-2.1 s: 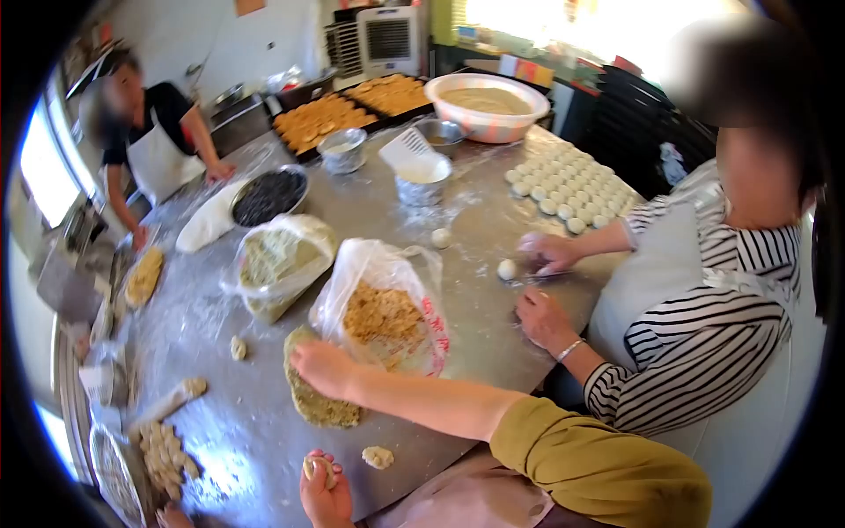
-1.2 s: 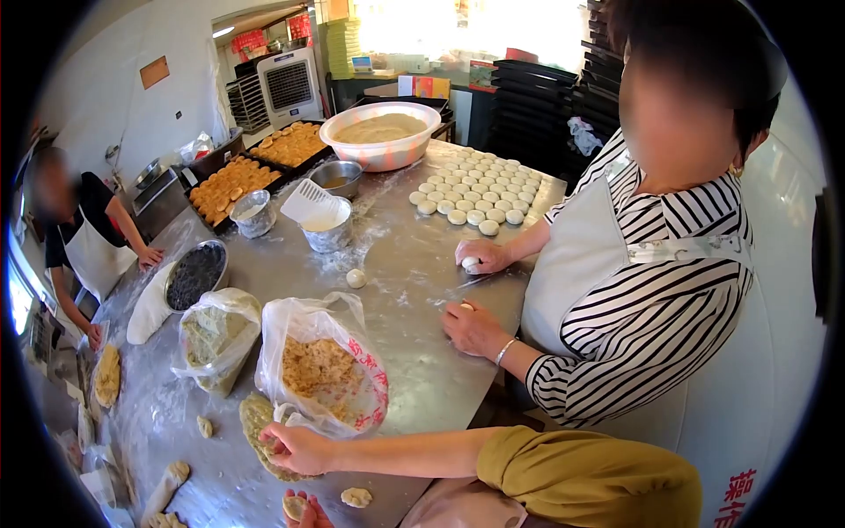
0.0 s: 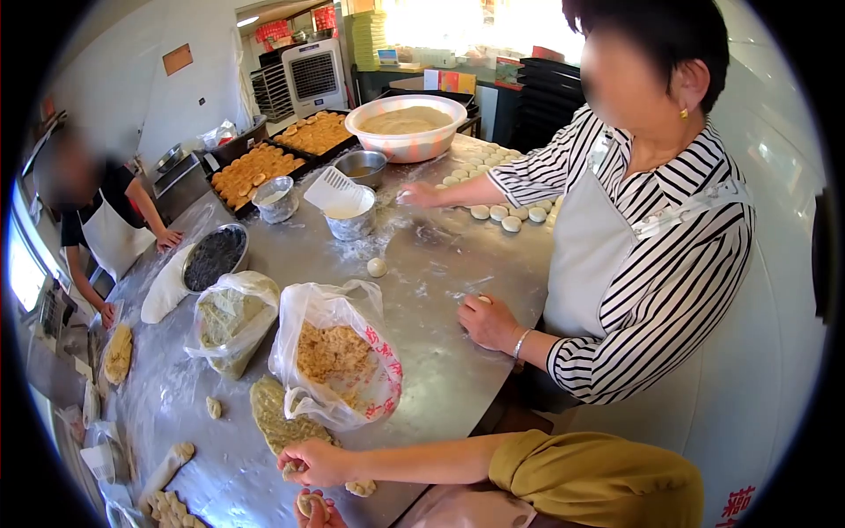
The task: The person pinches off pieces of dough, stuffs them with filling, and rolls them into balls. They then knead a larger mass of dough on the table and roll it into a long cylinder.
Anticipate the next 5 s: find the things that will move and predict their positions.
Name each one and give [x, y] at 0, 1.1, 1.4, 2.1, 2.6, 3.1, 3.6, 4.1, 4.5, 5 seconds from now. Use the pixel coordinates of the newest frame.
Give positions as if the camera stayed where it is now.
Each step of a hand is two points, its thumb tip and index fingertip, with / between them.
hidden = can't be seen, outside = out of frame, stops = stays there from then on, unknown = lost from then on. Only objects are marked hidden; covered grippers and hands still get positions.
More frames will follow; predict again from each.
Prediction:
pale dough piece for a stuffed ball: [308, 504] [316, 495] [304, 493] [285, 489] [300, 488] [297, 485] [302, 484] [334, 480] [345, 479] [351, 482]
left hand: [310, 499]/[306, 492] [308, 491]/[307, 472] [300, 489]/[299, 476] [289, 483]/[287, 476] [291, 481]/[297, 470] [295, 478]/[299, 471] [297, 481]/[299, 469] [344, 479]/[335, 466] [352, 476]/[343, 465] [354, 473]/[348, 464]
right hand: [289, 478]/[282, 466] [316, 488]/[314, 487] [303, 486]/[301, 486] [271, 423]/[257, 417] [340, 356]/[322, 344] [342, 350]/[326, 344] [308, 346]/[306, 343] [338, 375]/[331, 369] [334, 376]/[320, 366] [336, 374]/[335, 374]

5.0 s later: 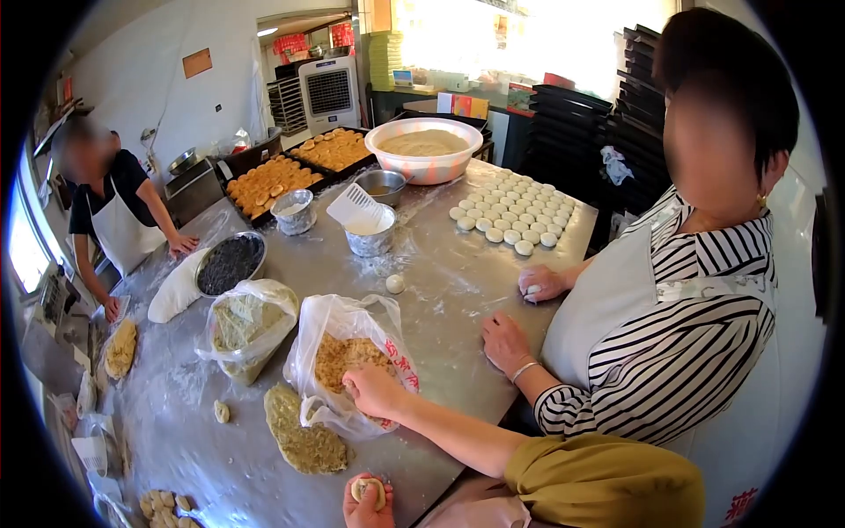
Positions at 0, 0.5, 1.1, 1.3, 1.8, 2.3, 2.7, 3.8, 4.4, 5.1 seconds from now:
pale dough piece for a stuffed ball: [367, 492] [366, 493] [339, 485] [334, 484] [322, 486] [321, 484] [323, 486] [321, 486] hidden hidden
pinch of orange-brown filling: hidden [346, 392] [318, 444] [320, 467] hidden hidden hidden hidden hidden hidden
left hand: [370, 484]/[364, 475] [369, 488]/[362, 479] [310, 488]/[326, 470] [305, 487]/[321, 465] [309, 484]/[314, 465] [315, 486]/[313, 471] [320, 483]/[317, 469] [324, 486]/[318, 464] [320, 476]/[320, 454] [303, 500]/[285, 455]
right hand: [355, 388]/[354, 388] [345, 394]/[342, 388] [319, 448]/[313, 443] [319, 476]/[314, 470] [322, 485]/[311, 478] [325, 487]/[316, 481] [329, 484]/[320, 478] [332, 507]/[314, 477] [322, 484]/[307, 471] [312, 455]/[315, 465]

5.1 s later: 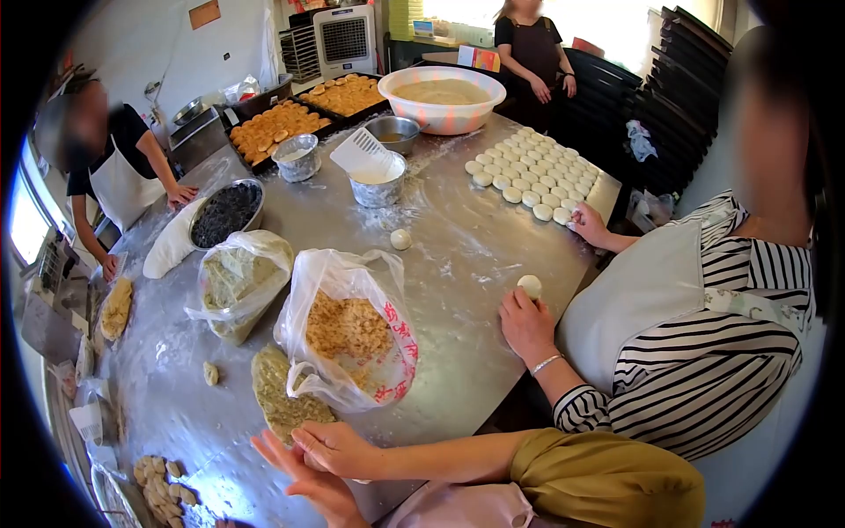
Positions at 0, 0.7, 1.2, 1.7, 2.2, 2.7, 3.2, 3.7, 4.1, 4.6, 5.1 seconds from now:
pale dough piece for a stuffed ball: hidden hidden hidden hidden [310, 475] [328, 479] [299, 469] [342, 446] [349, 443] [361, 433] [454, 289]

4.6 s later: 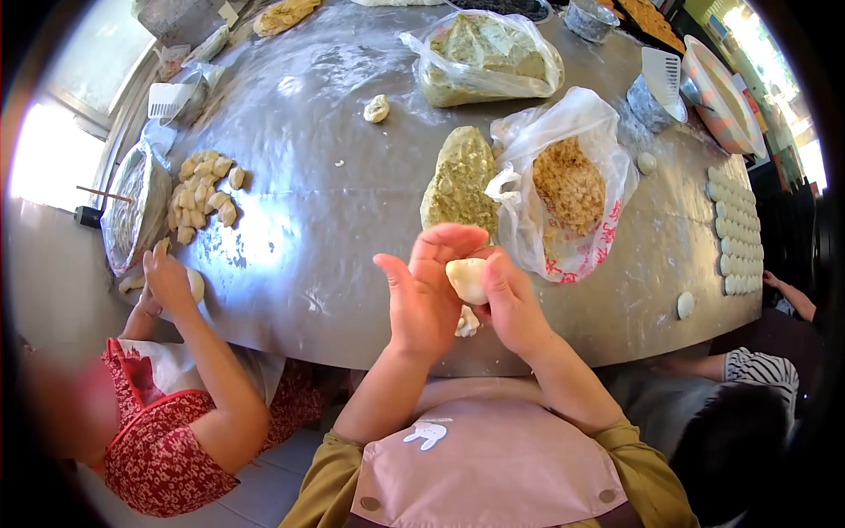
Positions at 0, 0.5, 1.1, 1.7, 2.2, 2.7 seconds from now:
pale dough piece for a stuffed ball: [469, 280] [637, 241] [694, 202] stops
small pale dough piece: [376, 110] [376, 110] [381, 110] [378, 181] [433, 211] [438, 246]
left hand: [390, 240]/[467, 252] [375, 178]/[389, 173] [389, 114]/[374, 107] [372, 160]/[381, 155] [412, 187]/[433, 174] [420, 220]/[434, 208]
right hand: [483, 266]/[457, 263] [663, 224]/[633, 221] [627, 203]/[619, 202] [655, 261]/[650, 256] [639, 304]/[633, 294] [622, 304]/[622, 290]

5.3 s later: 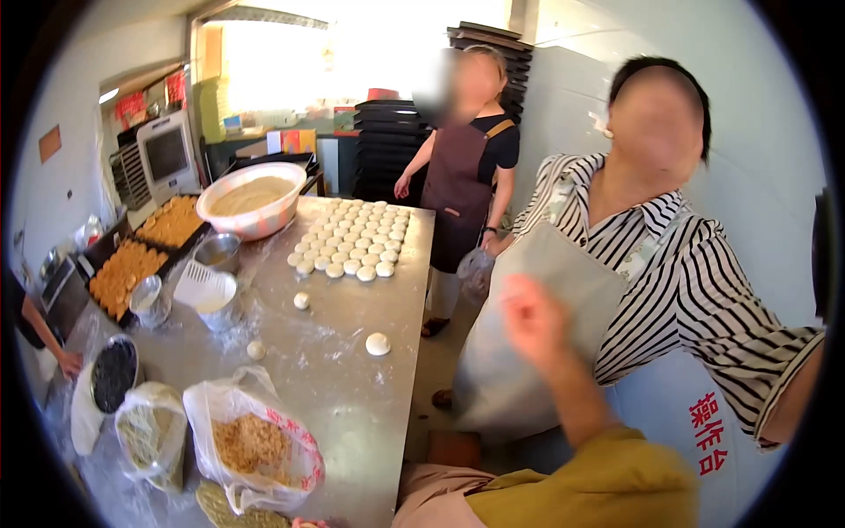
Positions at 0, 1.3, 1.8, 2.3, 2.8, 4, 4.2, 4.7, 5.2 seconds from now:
small pale dough piece: hidden outside outside [370, 502] [364, 505] outside outside outside outside
left hand: outside/[302, 527] outside outside/[315, 516] [346, 499]/[360, 489] [341, 502]/[353, 492] outside outside outside outside
right hand: [507, 297]/[510, 282] [450, 412]/[439, 381] [496, 326]/[501, 286] [458, 235]/[468, 198] [381, 331]/[376, 319] outside outside outside outside

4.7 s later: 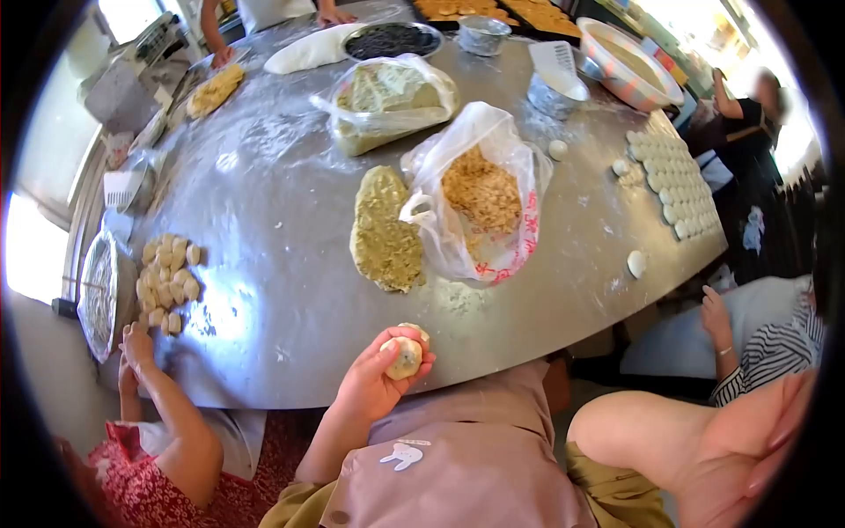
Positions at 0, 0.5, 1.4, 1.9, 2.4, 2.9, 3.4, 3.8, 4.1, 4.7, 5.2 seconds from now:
small pale dough piece: [401, 356] [384, 347] [356, 342] [379, 325] [418, 299] [437, 295] [472, 256] [472, 249] [466, 248] [480, 245] [457, 247]
pinch of green filling: hidden hidden hidden [399, 277] [421, 291] hidden hidden hidden hidden hidden hidden
pinch of orange-brown filling: hidden hidden hidden hidden hidden [489, 217] [490, 226] [469, 239] [463, 240] hidden hidden
left hand: [390, 342]/[410, 338] [376, 330]/[395, 327] [346, 327]/[363, 321] [360, 309]/[381, 299] [412, 290]/[420, 276] [437, 282]/[440, 269] [462, 237]/[473, 233] [471, 237]/[475, 230] [468, 241]/[473, 231] [484, 242]/[488, 226] [466, 247]/[474, 233]

